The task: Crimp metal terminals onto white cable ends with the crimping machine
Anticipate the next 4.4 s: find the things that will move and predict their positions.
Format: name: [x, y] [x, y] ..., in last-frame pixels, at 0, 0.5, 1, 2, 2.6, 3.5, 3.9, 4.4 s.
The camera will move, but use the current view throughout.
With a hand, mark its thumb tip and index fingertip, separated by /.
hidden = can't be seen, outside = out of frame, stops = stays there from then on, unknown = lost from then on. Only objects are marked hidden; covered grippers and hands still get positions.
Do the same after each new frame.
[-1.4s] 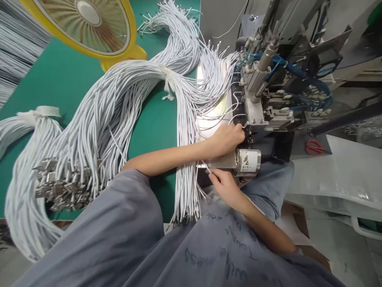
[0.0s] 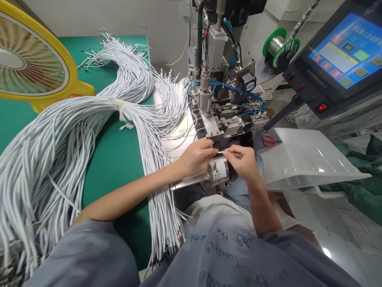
white cable: [220, 152] [220, 152] [219, 149] [217, 148] [217, 148] [213, 150] [213, 150] [187, 155]
left hand: [215, 152]/[217, 156] [213, 152]/[213, 158] [212, 153]/[214, 157] [209, 152]/[214, 152] [210, 153]/[213, 152] [203, 156]/[202, 159] [203, 156]/[202, 159] [187, 132]/[188, 132]
right hand: [223, 152]/[222, 158] [223, 151]/[222, 161] [226, 148]/[222, 150] [220, 149]/[219, 151] [219, 146]/[219, 149] [224, 148]/[218, 149] [220, 146]/[221, 152] [210, 163]/[208, 169]

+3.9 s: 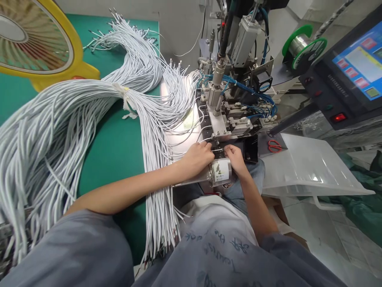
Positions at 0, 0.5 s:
white cable: [217, 150] [190, 153]
left hand: [206, 155]/[205, 158] [192, 128]/[193, 128]
right hand: [225, 147]/[225, 153] [213, 163]/[211, 169]

